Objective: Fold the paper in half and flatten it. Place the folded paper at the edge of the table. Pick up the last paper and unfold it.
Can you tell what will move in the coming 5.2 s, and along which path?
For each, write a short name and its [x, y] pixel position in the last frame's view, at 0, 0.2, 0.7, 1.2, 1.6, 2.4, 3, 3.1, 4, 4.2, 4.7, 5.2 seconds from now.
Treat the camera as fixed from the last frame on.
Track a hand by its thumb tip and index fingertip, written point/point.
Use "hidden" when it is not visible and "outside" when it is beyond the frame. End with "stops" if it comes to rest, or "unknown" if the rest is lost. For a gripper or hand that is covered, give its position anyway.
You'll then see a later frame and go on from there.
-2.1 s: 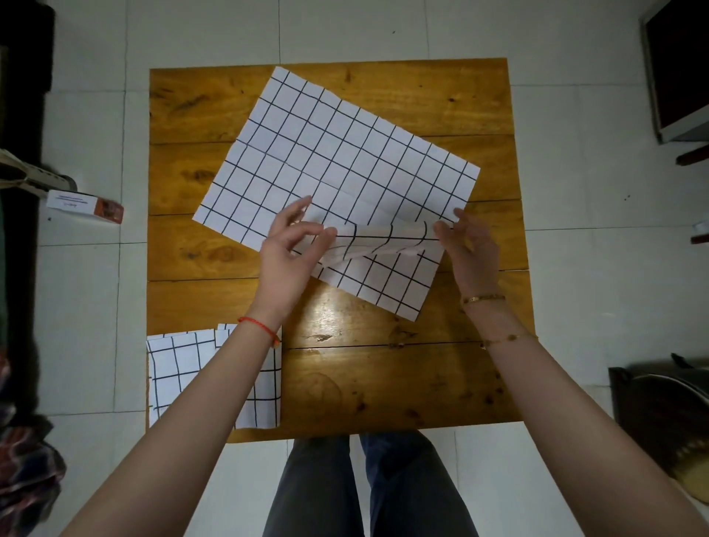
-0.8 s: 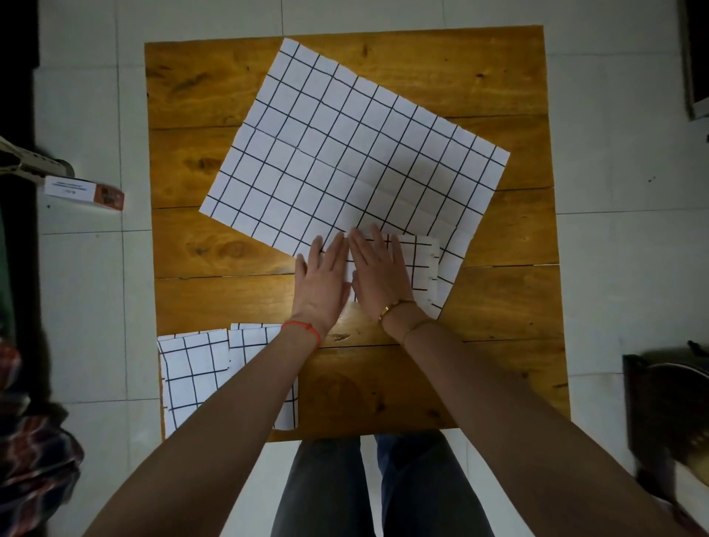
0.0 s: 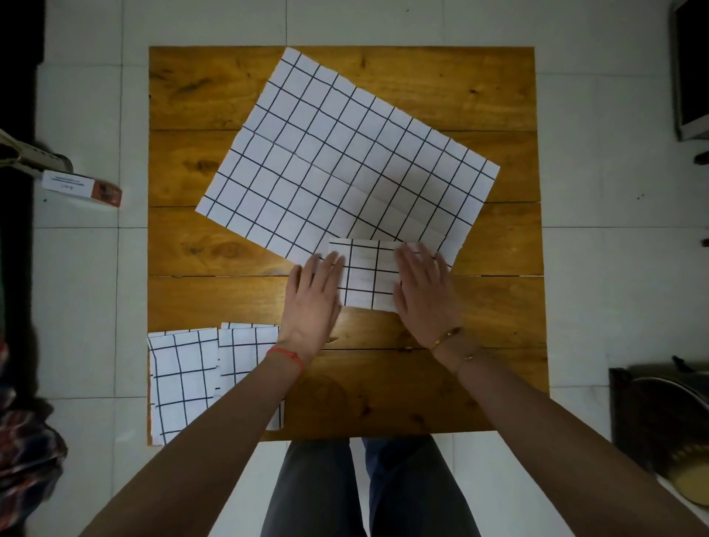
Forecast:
white grid-patterned sheet: [374, 275] [376, 275] [376, 275] [369, 276] [365, 280] [332, 363] [323, 376] stops
white grid-patterned sheet: [349, 180] [349, 180] [349, 180] [349, 180] [349, 180] [349, 180] [349, 180] [349, 180] [376, 172] [379, 174] [381, 171] [383, 169]
left hand: [336, 296]/[337, 256] [328, 337]/[332, 300] [324, 341]/[333, 293] [354, 314]/[362, 322] [356, 305]/[351, 312] [297, 370]/[296, 370] [287, 376]/[283, 355] [285, 367]/[284, 345] [323, 288]/[324, 251] [350, 303]/[363, 268] [270, 273]/[290, 241] [286, 272]/[299, 256]
right hand: [395, 283]/[402, 251] [359, 329]/[352, 293] [424, 343]/[421, 312] [392, 239]/[392, 235] [380, 254]/[384, 253] [360, 361]/[361, 361] [363, 370]/[367, 378] [372, 359]/[373, 355] [436, 250]/[439, 229] [444, 227]/[454, 201] [310, 289]/[321, 270] [337, 266]/[339, 265]

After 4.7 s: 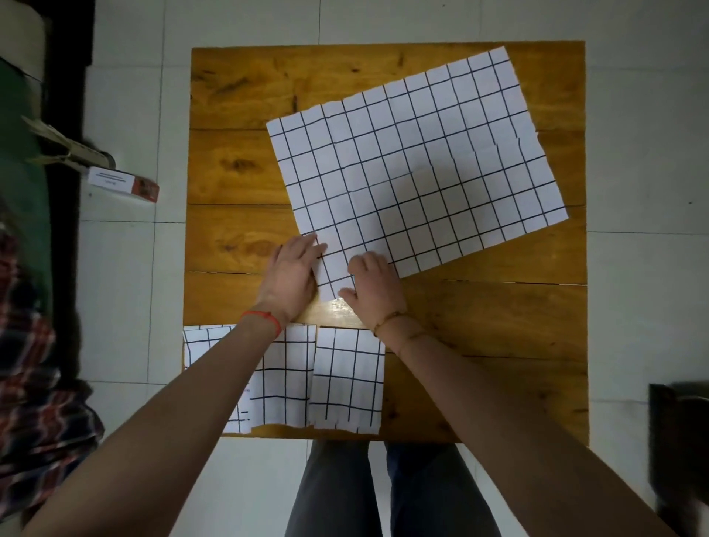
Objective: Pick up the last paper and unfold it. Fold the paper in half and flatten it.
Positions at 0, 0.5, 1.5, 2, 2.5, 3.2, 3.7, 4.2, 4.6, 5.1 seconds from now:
white grid-patterned sheet: [417, 172] [419, 170] [435, 203] [478, 224] [484, 242] [436, 248] [441, 224] [438, 230] [433, 232] [428, 236]
left hand: [302, 273]/[322, 241] [318, 273]/[331, 257] [408, 236]/[398, 218] [321, 260]/[314, 262] unknown
right hand: [341, 291]/[352, 272] [369, 269]/[371, 267] [529, 184]/[522, 192] outside outside [661, 66]/[654, 93] [624, 116]/[615, 152] [558, 256]/[535, 251] [498, 257]/[493, 242] [384, 201]/[382, 171]

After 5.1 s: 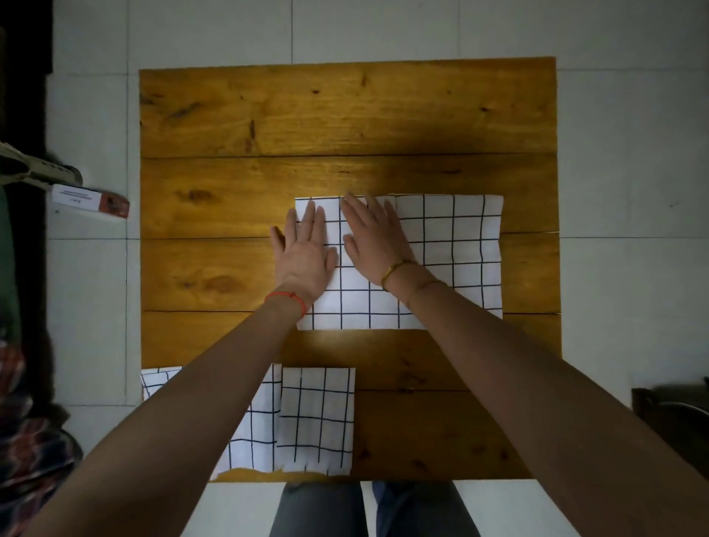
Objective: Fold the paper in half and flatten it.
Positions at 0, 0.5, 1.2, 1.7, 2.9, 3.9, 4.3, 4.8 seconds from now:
white grid-patterned sheet: [399, 262] [395, 263] [392, 264] [390, 263] [388, 274] stops
left hand: [331, 244]/[317, 206] [322, 239]/[309, 198] [302, 254]/[284, 241] [306, 259]/[285, 256] [387, 281]/[381, 244] [344, 256]/[343, 210] [344, 259]/[343, 210] [332, 317]/[336, 275]
right hand: [347, 234]/[345, 201] [385, 231]/[397, 201] [437, 240]/[456, 205] [395, 269]/[398, 227] [431, 259]/[432, 267] [360, 242]/[356, 209] [421, 240]/[429, 210] [373, 256]/[366, 221]

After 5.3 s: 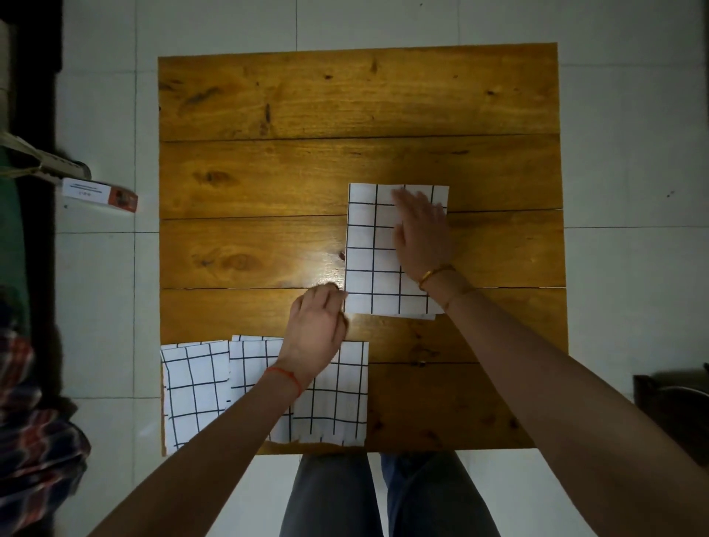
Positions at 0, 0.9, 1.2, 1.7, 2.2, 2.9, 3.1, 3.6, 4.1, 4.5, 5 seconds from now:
white grid-patterned sheet: [395, 251] [395, 247] [400, 237] [415, 249] [410, 269] [411, 270] [411, 270] [410, 272] [410, 272] [404, 271] [403, 277]
left hand: [340, 317]/[346, 294] [345, 249]/[344, 247] [342, 243]/[345, 241] [353, 236]/[349, 228] [364, 271]/[358, 239] [366, 282]/[366, 240] [364, 285]/[365, 244] [364, 335]/[365, 293] [361, 322]/[353, 296] [369, 292]/[348, 290] [362, 282]/[354, 282]
right hand: [398, 224]/[397, 192] [435, 242]/[452, 262] [460, 218]/[455, 221] [481, 211]/[480, 232] [440, 258]/[467, 231] [445, 274]/[450, 240] [444, 269]/[449, 238] [398, 329]/[390, 299] [447, 291]/[444, 282] [416, 248]/[414, 239] [419, 263]/[423, 258]

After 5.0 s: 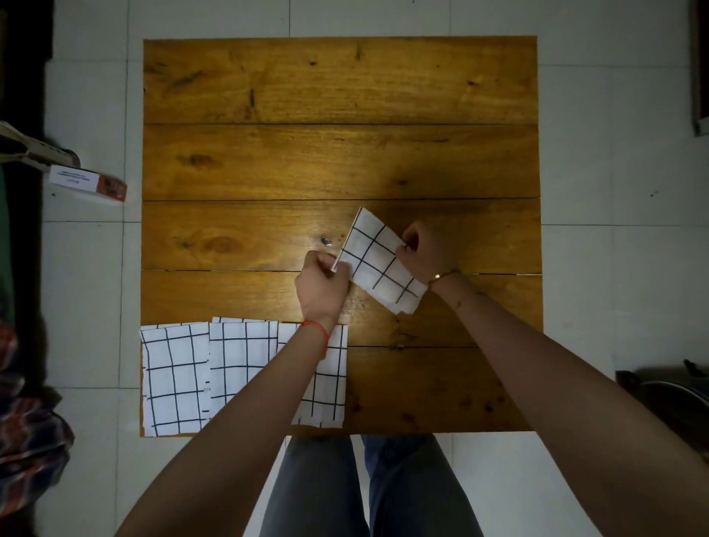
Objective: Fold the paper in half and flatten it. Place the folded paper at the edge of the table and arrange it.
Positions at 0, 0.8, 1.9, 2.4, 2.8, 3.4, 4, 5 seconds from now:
white grid-patterned sheet: [382, 260] [377, 362] [379, 376] stops
left hand: [341, 264]/[334, 264] [349, 363]/[341, 337] [338, 428]/[337, 390] [345, 430]/[342, 394] [322, 427]/[321, 393] [279, 420]/[274, 383] [208, 414]/[201, 379] [148, 419]/[138, 387]
right hand: [399, 247]/[402, 243] [405, 348]/[407, 361] [412, 408]/[420, 391] [408, 407]/[413, 384] [396, 408]/[399, 380] [340, 412]/[347, 377] [265, 406]/[271, 371] [203, 407]/[211, 375]

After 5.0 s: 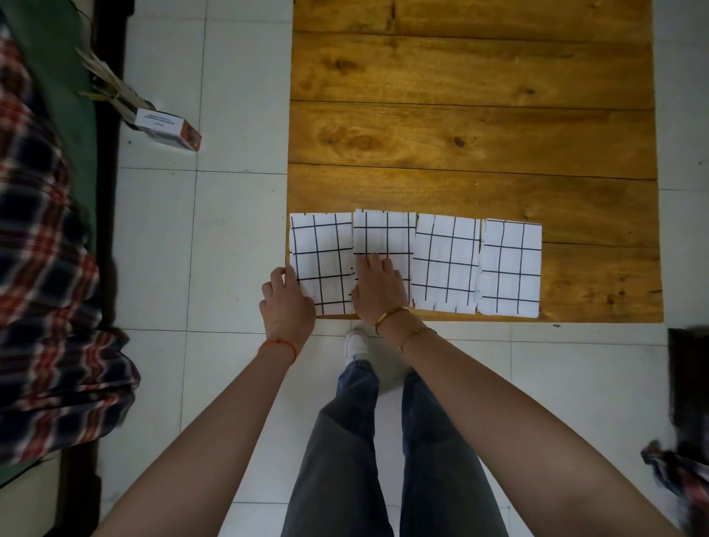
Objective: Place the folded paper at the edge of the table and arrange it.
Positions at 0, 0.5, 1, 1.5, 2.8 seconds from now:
white grid-patterned sheet: [322, 264] [322, 259] [321, 259] [320, 260] [338, 265]
left hand: [300, 297]/[288, 269] [296, 289]/[287, 260] [297, 289]/[287, 259] [303, 296]/[296, 265] [428, 296]/[423, 258]
right hand: [358, 283]/[361, 257] [356, 280]/[358, 252] [387, 270]/[394, 247] [412, 275]/[418, 255] [547, 286]/[555, 265]

